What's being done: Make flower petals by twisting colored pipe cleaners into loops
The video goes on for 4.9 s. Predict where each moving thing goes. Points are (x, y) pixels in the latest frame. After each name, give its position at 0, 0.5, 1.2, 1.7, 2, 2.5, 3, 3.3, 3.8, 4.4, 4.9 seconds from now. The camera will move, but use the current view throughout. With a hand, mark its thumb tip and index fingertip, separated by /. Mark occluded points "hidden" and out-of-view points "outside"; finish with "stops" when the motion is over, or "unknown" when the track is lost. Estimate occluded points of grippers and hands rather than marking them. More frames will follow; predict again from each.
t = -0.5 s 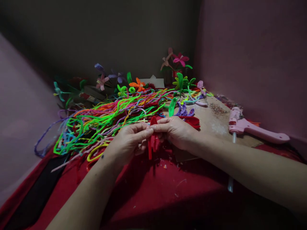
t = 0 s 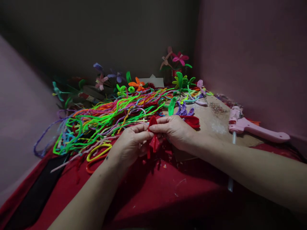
red pipe cleaner petal loop: (153, 130) (153, 128) (150, 119) (153, 122) (154, 122) (154, 124) (155, 124) (155, 127) (156, 122) (149, 114) (148, 117)
left hand: (155, 136)/(150, 136) (156, 134)/(151, 134) (151, 131)/(147, 134) (155, 132)/(154, 133) (156, 132)/(157, 135) (158, 133)/(150, 131) (160, 135)/(152, 129) (155, 139)/(154, 136) (155, 129)/(153, 132) (149, 125)/(147, 127) (152, 128)/(148, 131)
right hand: (148, 130)/(150, 130) (149, 126)/(150, 129) (151, 119)/(155, 124) (152, 122)/(154, 127) (152, 123)/(154, 126) (150, 126)/(151, 128) (152, 123)/(158, 126) (152, 123)/(159, 125) (153, 121)/(156, 123) (152, 121)/(155, 123) (155, 125)/(152, 126)

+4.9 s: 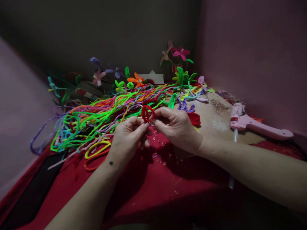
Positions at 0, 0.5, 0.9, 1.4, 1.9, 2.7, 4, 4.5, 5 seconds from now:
red pipe cleaner petal loop: (147, 114) (150, 114) (150, 114) (156, 120) (156, 123) (150, 118) (152, 138) (153, 125) (152, 119)
left hand: (151, 125)/(147, 128) (153, 125)/(150, 128) (154, 125)/(152, 128) (154, 127)/(151, 129) (152, 132)/(148, 134) (151, 125)/(146, 122) (150, 129)/(148, 133) (149, 124)/(150, 121) (149, 131)/(149, 136)
right hand: (154, 121)/(152, 123) (152, 120)/(153, 128) (150, 119)/(153, 124) (150, 117)/(153, 122) (151, 116)/(156, 121) (149, 126)/(154, 131) (145, 138)/(158, 142) (146, 132)/(157, 136) (150, 124)/(159, 129)

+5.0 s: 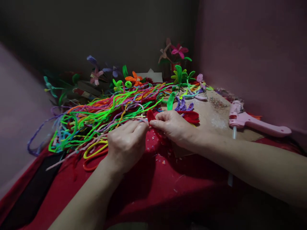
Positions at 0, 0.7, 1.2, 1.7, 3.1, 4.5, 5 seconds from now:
red pipe cleaner petal loop: (151, 118) (156, 112) (150, 117) (147, 122) (149, 131) (152, 130) (153, 118)
left hand: (147, 129)/(148, 135) (160, 127)/(156, 132) (148, 120)/(147, 118) (150, 128)/(150, 127) (148, 124)/(147, 126) (149, 122)/(150, 124) (151, 126)/(148, 131)
right hand: (149, 123)/(158, 128) (151, 117)/(158, 123) (147, 121)/(155, 127) (147, 129)/(154, 135) (147, 130)/(152, 136) (148, 133)/(154, 138) (148, 123)/(155, 131)

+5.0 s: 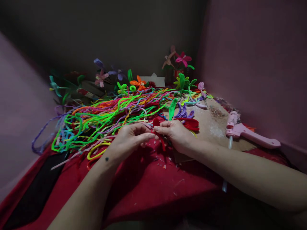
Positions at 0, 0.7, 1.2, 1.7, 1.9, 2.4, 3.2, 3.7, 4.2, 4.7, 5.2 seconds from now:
red pipe cleaner petal loop: (157, 125) (157, 122) (160, 121) (161, 121) (161, 121) (160, 123) (160, 121) (160, 127) (164, 119) (163, 119) (161, 118)
left hand: (155, 132)/(151, 137) (158, 131)/(155, 130) (156, 130)/(154, 130) (153, 134)/(159, 135) (153, 130)/(154, 127) (156, 132)/(152, 138) (151, 126)/(153, 139) (150, 135)/(153, 146) (153, 135)/(154, 132) (154, 133)/(157, 138) (155, 128)/(155, 134)
right hand: (152, 130)/(159, 137) (155, 129)/(159, 129) (156, 129)/(161, 132) (156, 129)/(163, 131) (156, 128)/(159, 130) (156, 128)/(155, 131) (154, 130)/(158, 132) (152, 135)/(153, 134) (157, 126)/(162, 130) (155, 125)/(160, 129) (159, 116)/(163, 126)

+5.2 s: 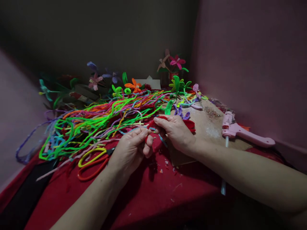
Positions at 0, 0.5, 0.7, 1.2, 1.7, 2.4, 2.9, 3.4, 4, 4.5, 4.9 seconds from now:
red pipe cleaner petal loop: (157, 121) (157, 118) (156, 118) (155, 115) (179, 121) (182, 124) stops
long red pipe cleaner: hidden hidden hidden hidden hidden hidden hidden hidden hidden (140, 103) (136, 97)
left hand: (150, 131)/(150, 137) (152, 134)/(151, 138) (150, 135)/(151, 137) (148, 122)/(146, 123) (176, 116)/(174, 117) (155, 142)/(158, 146) (137, 125)/(140, 126) (135, 132)/(140, 131) (134, 113)/(136, 107) (136, 121)/(139, 114) (134, 116)/(135, 108)
right hand: (154, 119)/(158, 129) (152, 125)/(156, 128) (152, 124)/(153, 128) (139, 165)/(152, 166) (142, 180)/(152, 173) (189, 74)/(188, 84) (166, 84)/(165, 87) (144, 108)/(140, 107) (148, 126)/(139, 121) (146, 101)/(143, 103) (140, 91)/(140, 93)

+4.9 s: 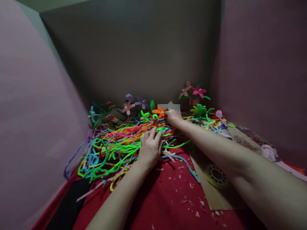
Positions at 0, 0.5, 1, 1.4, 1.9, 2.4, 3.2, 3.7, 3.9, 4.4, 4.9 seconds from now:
long red pipe cleaner: (161, 120) (174, 111) (180, 138) (170, 150) (165, 139) (173, 146) (174, 148) (176, 150) (175, 148) (177, 147) (180, 150)
left hand: (163, 140)/(162, 132) (159, 136)/(157, 130) (173, 133)/(170, 134) (163, 136)/(153, 130) (152, 135)/(148, 136) (171, 142)/(164, 143) (163, 137)/(167, 139) (172, 139)/(174, 143) (168, 138)/(170, 143) (180, 146)/(176, 142) (190, 155)/(187, 153)
right hand: (166, 116)/(165, 117) (193, 108)/(189, 109) (188, 146)/(191, 152) (186, 165)/(187, 174) (195, 142)/(192, 135) (190, 147)/(182, 140) (186, 154)/(183, 154) (185, 162)/(183, 161) (186, 161)/(183, 162) (187, 160)/(186, 162) (186, 162)/(188, 164)

